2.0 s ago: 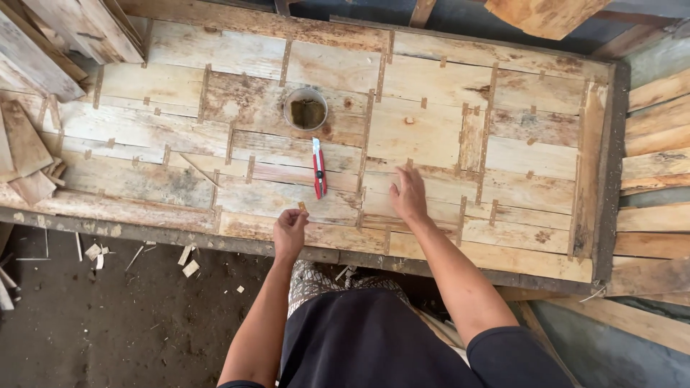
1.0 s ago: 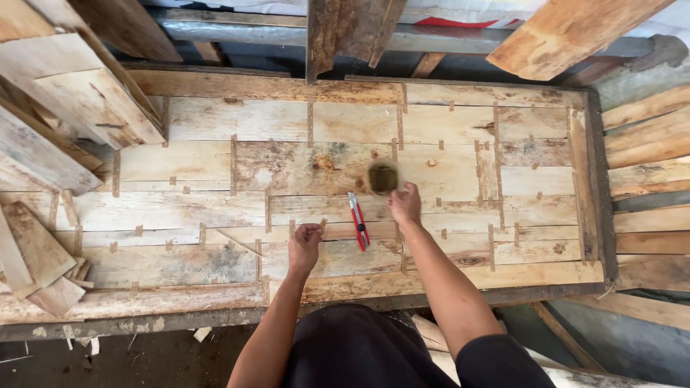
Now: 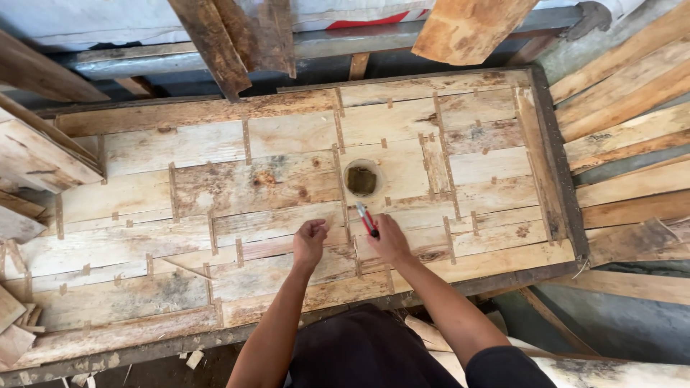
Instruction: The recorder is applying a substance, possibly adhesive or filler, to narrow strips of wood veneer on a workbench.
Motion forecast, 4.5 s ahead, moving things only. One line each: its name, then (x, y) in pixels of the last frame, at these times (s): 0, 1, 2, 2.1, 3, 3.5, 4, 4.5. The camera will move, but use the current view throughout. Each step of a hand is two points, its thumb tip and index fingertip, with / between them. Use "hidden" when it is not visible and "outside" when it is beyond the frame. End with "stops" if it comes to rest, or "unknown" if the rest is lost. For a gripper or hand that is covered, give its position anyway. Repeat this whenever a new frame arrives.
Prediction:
small piece of brown tape: (327, 224) hidden hidden hidden (309, 152) (281, 156) (280, 155) hidden
left hand: (324, 226)/(323, 223) (355, 182)/(353, 175) (354, 181)/(354, 173) (355, 182)/(354, 172) (290, 190)/(291, 191) (280, 170)/(278, 170) (281, 161)/(281, 165) (281, 159)/(281, 166)
right hand: (367, 237)/(377, 224) (360, 178)/(380, 166) (369, 168)/(377, 172) (362, 173)/(379, 171) (313, 157)/(312, 152) (293, 166)/(283, 153) (280, 153)/(293, 156) (277, 153)/(295, 154)

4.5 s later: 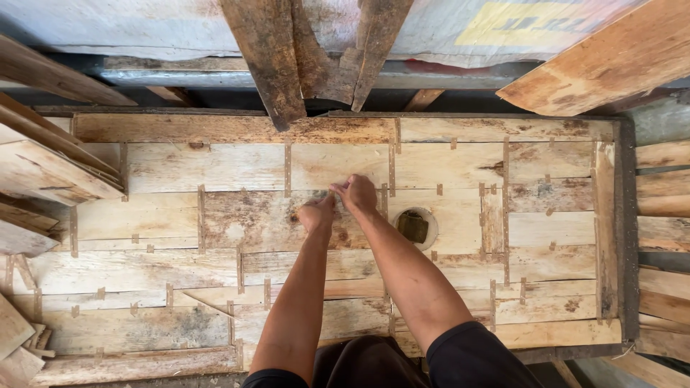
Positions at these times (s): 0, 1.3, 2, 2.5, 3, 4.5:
left hand: (332, 196)/(330, 202) (338, 199)/(334, 203) (327, 217)/(323, 218) (321, 225)/(323, 224) (347, 239)/(345, 238) (319, 276)/(311, 248)
right hand: (328, 188)/(348, 191) (328, 192)/(345, 193) (328, 195)/(349, 193) (335, 208)/(333, 206) (376, 234)/(377, 232) (348, 247)/(353, 244)

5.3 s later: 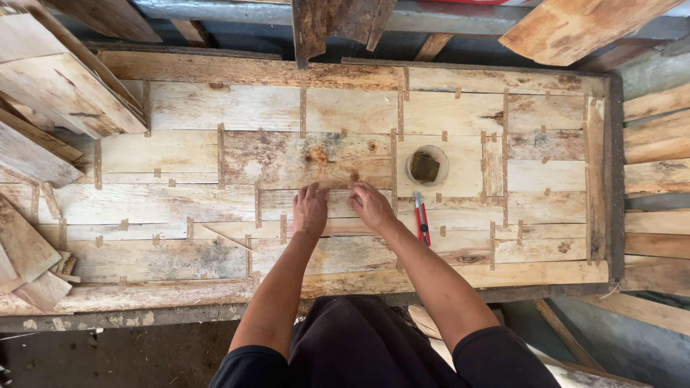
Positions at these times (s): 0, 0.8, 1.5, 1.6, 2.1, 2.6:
right hand: (349, 202)/(354, 197) (340, 189)/(342, 183) (331, 154)/(342, 143) (323, 156)/(336, 135) (322, 158)/(333, 133) (332, 160)/(343, 136)

